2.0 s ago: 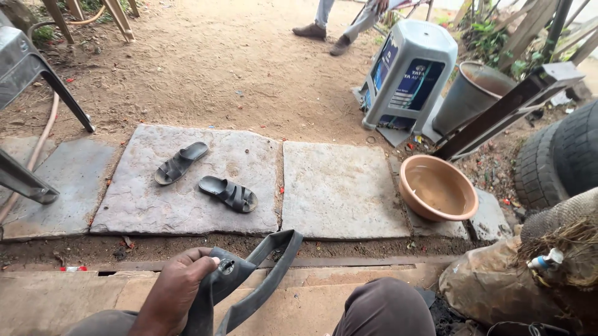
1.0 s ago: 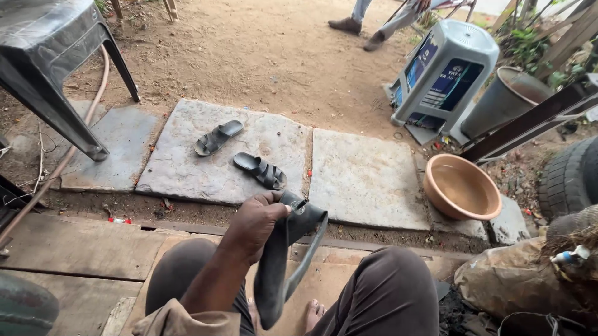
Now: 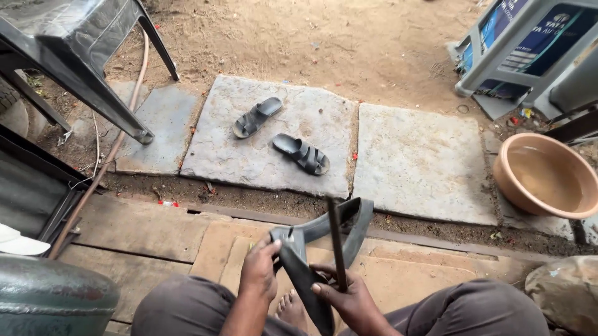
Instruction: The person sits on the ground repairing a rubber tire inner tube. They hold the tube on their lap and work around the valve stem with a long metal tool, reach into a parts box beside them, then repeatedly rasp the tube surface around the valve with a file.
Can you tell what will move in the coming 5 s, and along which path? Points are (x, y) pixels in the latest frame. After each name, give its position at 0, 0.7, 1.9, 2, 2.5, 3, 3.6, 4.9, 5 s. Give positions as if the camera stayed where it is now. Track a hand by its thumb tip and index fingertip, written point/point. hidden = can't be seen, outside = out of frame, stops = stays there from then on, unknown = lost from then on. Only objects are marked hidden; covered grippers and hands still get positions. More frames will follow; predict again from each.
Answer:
black rubber inner tube: (299, 250) (309, 236) (301, 225) (300, 224) (299, 244) (287, 242) (290, 237) (296, 237) (299, 238)
long flat metal file: (337, 246) (288, 287) (289, 277) (291, 276) (327, 250) (324, 271) (325, 256) (320, 244) (316, 207)
left hand: (278, 243)/(283, 233) (288, 216)/(300, 231) (287, 214)/(294, 210) (288, 217)/(295, 208) (296, 257)/(294, 242) (301, 260)/(300, 244) (307, 256)/(308, 244) (315, 256)/(315, 243) (317, 258)/(319, 245)
right hand: (316, 288)/(311, 268) (336, 295)/(322, 274) (317, 284)/(307, 252) (317, 283)/(308, 252) (353, 283)/(346, 276) (351, 316)/(349, 292) (346, 298)/(344, 268) (338, 295)/(338, 263) (331, 265)/(333, 236)

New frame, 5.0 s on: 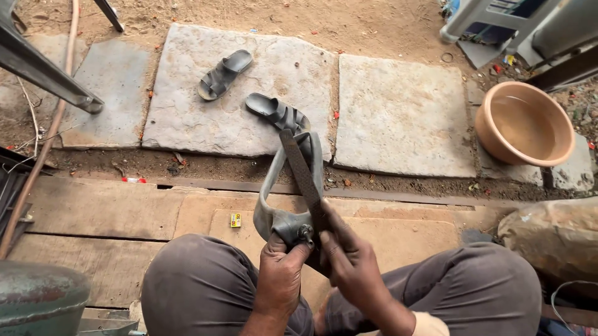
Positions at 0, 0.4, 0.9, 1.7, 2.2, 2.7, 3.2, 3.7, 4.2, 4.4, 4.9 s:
black rubber inner tube: (289, 222) (286, 222) (284, 222) (288, 219) (286, 222) (281, 222) (284, 221) (289, 223) (284, 221) (278, 221) (276, 224)
long flat metal file: (306, 185) (316, 232) (316, 235) (317, 215) (306, 203) (297, 199) (301, 195) (304, 191) (293, 187) (322, 253) (317, 243)
left hand: (310, 242)/(312, 228) (309, 242)/(310, 228) (305, 241)/(304, 226) (304, 238)/(304, 224) (303, 239)/(305, 225) (299, 238)/(301, 225) (303, 239)/(306, 228) (306, 241)/(306, 227) (302, 241)/(303, 229) (295, 241)/(294, 226) (291, 244)/(291, 228)
right hand: (326, 248)/(325, 215) (335, 267)/(333, 236) (340, 299)/(337, 267) (344, 270)/(342, 240) (334, 261)/(331, 230) (328, 261)/(325, 229) (330, 257)/(328, 224) (331, 253)/(330, 221) (320, 248)/(319, 216) (343, 283)/(338, 254) (338, 277)/(333, 246)

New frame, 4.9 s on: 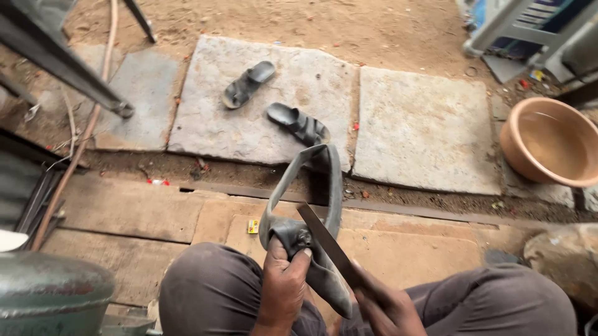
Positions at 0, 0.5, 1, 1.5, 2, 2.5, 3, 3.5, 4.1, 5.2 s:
black rubber inner tube: (294, 230) (304, 231) (302, 229) (300, 230) (306, 231) (306, 229) (306, 230) (308, 234) (307, 232) (303, 238)
long flat metal file: (333, 251) (335, 241) (326, 226) (323, 210) (320, 199) (316, 193) (316, 191) (319, 200) (317, 196) (386, 209)
left hand: (308, 249)/(309, 234) (317, 252)/(319, 238) (315, 251)/(319, 235) (316, 253)/(319, 241) (317, 252)/(322, 236) (320, 255)/(327, 242) (319, 256)/(326, 244) (320, 257)/(326, 244) (320, 255)/(327, 240) (298, 254)/(298, 238)
right hand: (353, 286)/(349, 255) (356, 281)/(353, 249) (356, 279)/(353, 249) (348, 269)/(347, 239) (344, 265)/(344, 232) (339, 260)/(340, 226) (339, 255)/(339, 221) (339, 262)/(338, 228) (343, 259)/(342, 226) (381, 238)/(388, 234)

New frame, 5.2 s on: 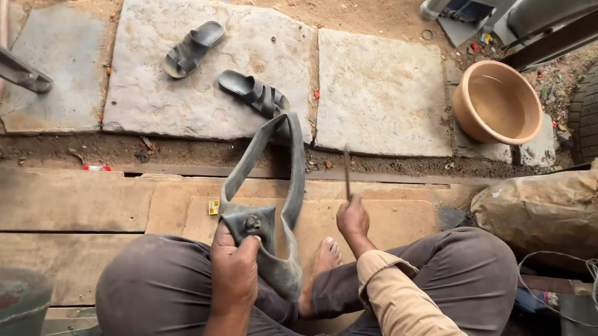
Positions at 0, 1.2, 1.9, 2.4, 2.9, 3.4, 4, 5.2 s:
black rubber inner tube: (262, 219) (301, 231) (257, 253) stops
long flat metal file: (348, 177) (403, 186) (292, 269) (284, 244) (266, 235) (249, 214) (271, 232) (281, 258)
left hand: (258, 236)/(256, 220) (293, 238)/(291, 210) (252, 264)/(253, 247) (252, 255)/(257, 240) stops
right hand: (344, 207)/(351, 202) (398, 243)/(385, 229) (333, 298)/(322, 272) (320, 278)/(306, 247) (309, 273)/(294, 244) (296, 262)/(283, 231) (305, 271)/(294, 240) (310, 285)/(301, 260)

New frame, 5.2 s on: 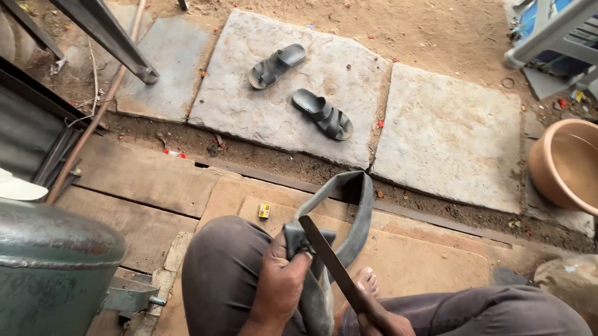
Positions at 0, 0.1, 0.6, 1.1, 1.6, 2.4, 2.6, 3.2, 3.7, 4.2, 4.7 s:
black rubber inner tube: (316, 250) (316, 251) (322, 254) (322, 255) (325, 248) (387, 246) (382, 243) (359, 230) (341, 237) (341, 236) (343, 227)
long flat metal file: (333, 265) (322, 246) (338, 262) (341, 264) (352, 194) (409, 183) (421, 181) (407, 196) (370, 196) (367, 192) (382, 184)
left hand: (310, 250)/(318, 239) (312, 250)/(320, 241) (317, 257)/(327, 244) (314, 256)/(322, 248) (313, 258)/(322, 244) (368, 254)/(379, 232) (353, 232)/(352, 218) (348, 241)/(345, 224) (321, 225)/(316, 217) (329, 232)/(336, 232) (342, 251)/(341, 233)
right hand: (357, 300)/(353, 272) (346, 288)/(343, 256) (370, 305)/(362, 271) (374, 307)/(364, 273) (357, 252)/(361, 221) (410, 234)/(400, 228) (412, 232)/(405, 225) (392, 230)/(391, 223) (365, 242)/(364, 234) (367, 240)/(368, 233) (383, 241)/(384, 231)

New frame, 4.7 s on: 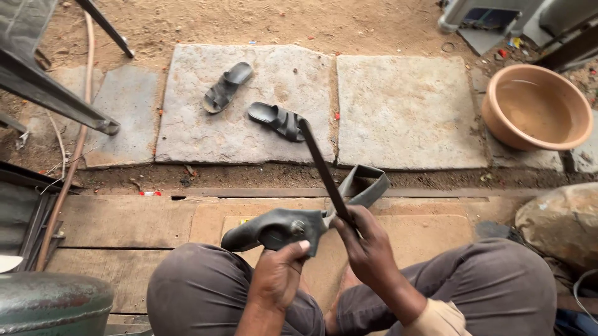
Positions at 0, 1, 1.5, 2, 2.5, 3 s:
black rubber inner tube: (301, 224) (281, 217) (278, 217) (280, 218) (283, 221) (276, 222)
long flat metal file: (325, 175) (287, 190) (282, 187) (280, 189) (284, 197) (288, 202)
left hand: (306, 246)/(303, 230) (291, 240)/(287, 227) (290, 242)/(288, 231) (291, 245)/(290, 235) (294, 247)/(291, 241) (290, 247)/(288, 243)
right hand: (337, 227)/(338, 218) (315, 251)/(314, 217) (308, 245)/(307, 211) (308, 247)/(307, 212) (312, 253)/(310, 219) (314, 253)/(312, 220)

